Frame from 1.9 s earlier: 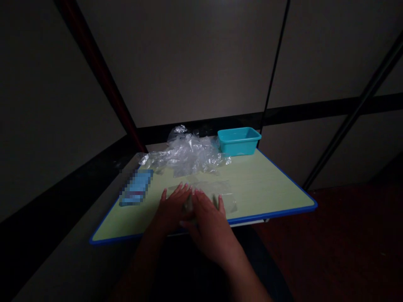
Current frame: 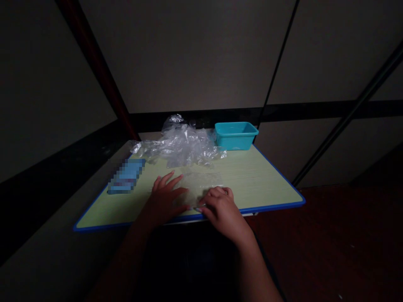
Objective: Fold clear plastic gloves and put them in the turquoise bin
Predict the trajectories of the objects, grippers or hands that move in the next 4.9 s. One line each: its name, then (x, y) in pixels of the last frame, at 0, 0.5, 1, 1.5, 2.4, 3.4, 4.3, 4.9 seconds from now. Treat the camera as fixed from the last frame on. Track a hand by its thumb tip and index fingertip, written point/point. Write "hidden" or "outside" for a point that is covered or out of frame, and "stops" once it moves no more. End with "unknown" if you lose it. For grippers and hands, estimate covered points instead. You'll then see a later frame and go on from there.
left hand: (189, 208)/(187, 190) (189, 211)/(190, 192) (176, 194)/(185, 187) (181, 194)/(185, 190) (182, 196)/(184, 193) (181, 177)/(178, 168) (210, 188)/(203, 173) (204, 194)/(198, 178)
right hand: (199, 208)/(199, 207) (193, 221)/(190, 212) (204, 200)/(199, 195) (204, 205)/(201, 193) (197, 208)/(200, 186) (197, 210)/(198, 190) (202, 206)/(207, 182) (197, 210)/(206, 183)

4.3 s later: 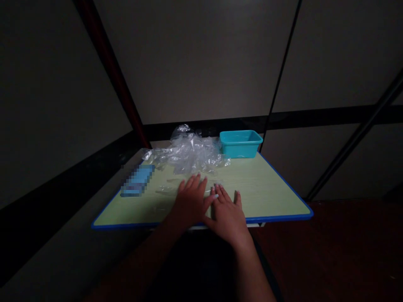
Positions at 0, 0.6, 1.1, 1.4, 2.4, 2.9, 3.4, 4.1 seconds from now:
left hand: (212, 195)/(206, 180) (207, 201)/(202, 185) (184, 201)/(179, 187) (172, 202)/(165, 188) (168, 182)/(173, 182) (161, 186)/(166, 175) (175, 188)/(178, 185) (176, 189)/(174, 180)
right hand: (204, 212)/(210, 189) (199, 216)/(209, 190) (195, 218)/(207, 190) stops

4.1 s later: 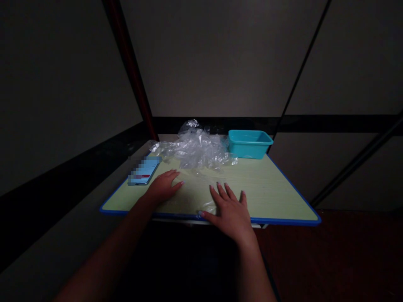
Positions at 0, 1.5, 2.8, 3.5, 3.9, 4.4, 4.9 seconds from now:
clear plastic glove: (193, 192) (198, 191) (196, 193) (199, 190) (202, 186) stops
left hand: (182, 182)/(179, 173) (218, 203)/(217, 181) (179, 218)/(190, 210) (189, 191)/(193, 188) (189, 187)/(193, 184) (187, 184)/(189, 172) (186, 185)/(187, 171)
right hand: (201, 211)/(211, 187) (230, 192)/(232, 174) (208, 209)/(209, 188) (216, 205)/(215, 195) (220, 200)/(217, 197) (225, 197)/(218, 192) (228, 197)/(220, 191)

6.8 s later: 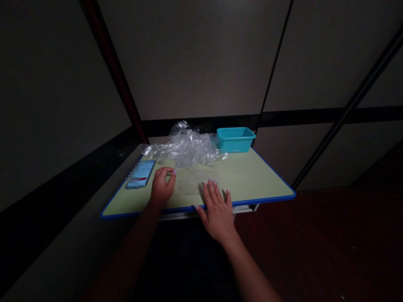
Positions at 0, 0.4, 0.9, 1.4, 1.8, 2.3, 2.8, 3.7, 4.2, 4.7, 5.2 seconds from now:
clear plastic glove: (193, 182) (195, 182) (196, 179) (197, 181) (190, 180) (186, 184) (183, 184) (185, 184) (189, 185) stops
left hand: (174, 174)/(173, 173) (179, 177)/(179, 179) (181, 180)/(181, 181) (177, 181)/(179, 179) (194, 197)/(197, 182) (210, 207)/(208, 187) (208, 200)/(201, 186) (192, 199)/(193, 187) (194, 201)/(193, 185) (192, 197)/(185, 183) (189, 199)/(192, 196)
right hand: (197, 205)/(203, 184) (192, 218)/(195, 192) (198, 214)/(202, 191) (203, 221)/(206, 192) (210, 191)/(210, 174) (206, 188)/(204, 176) (204, 190)/(204, 177) (213, 189)/(212, 172) (205, 213)/(202, 191) (208, 218)/(206, 192) (200, 220)/(197, 193)

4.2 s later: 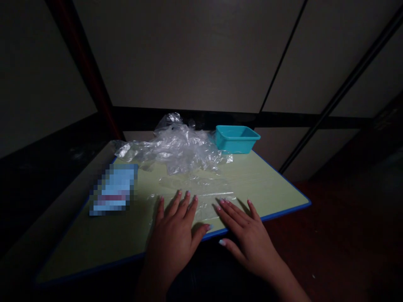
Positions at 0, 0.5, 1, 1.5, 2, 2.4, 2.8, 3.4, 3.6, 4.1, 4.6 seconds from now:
left hand: (205, 223)/(200, 200) (202, 217)/(188, 197) (201, 224)/(204, 217) (201, 222)/(203, 219) (204, 229)/(209, 214) (207, 232)/(207, 219) (193, 235)/(194, 224) (176, 239)/(176, 220) (180, 244)/(180, 226) (178, 241)/(181, 225) (172, 226)/(176, 218)
right hand: (221, 238)/(215, 208) (227, 246)/(220, 210) (217, 250)/(210, 213) (236, 234)/(231, 205) (230, 230)/(230, 200) (218, 231)/(212, 206) (221, 232)/(216, 204) (225, 229)/(223, 200) (222, 234)/(220, 203) (204, 247)/(197, 227) (217, 231)/(212, 226)

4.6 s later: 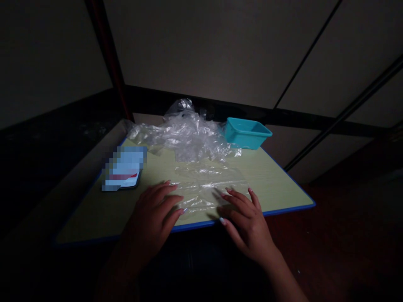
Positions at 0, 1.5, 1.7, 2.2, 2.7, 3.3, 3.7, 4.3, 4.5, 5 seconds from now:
left hand: (180, 209)/(183, 202) (181, 203)/(181, 209) (181, 203)/(180, 209) (179, 202)/(177, 208) (179, 202)/(174, 209) (179, 202)/(176, 204) (186, 213)/(193, 199) (179, 221)/(180, 211) (173, 226)/(171, 208) (187, 223)/(191, 209)
right hand: (224, 219)/(218, 213) (223, 217)/(214, 209) (221, 218)/(213, 206) (223, 224)/(214, 209) (222, 225)/(214, 209) (207, 232)/(201, 209) (207, 232)/(201, 208) (210, 229)/(201, 208) (210, 229)/(201, 208) (211, 230)/(205, 204)

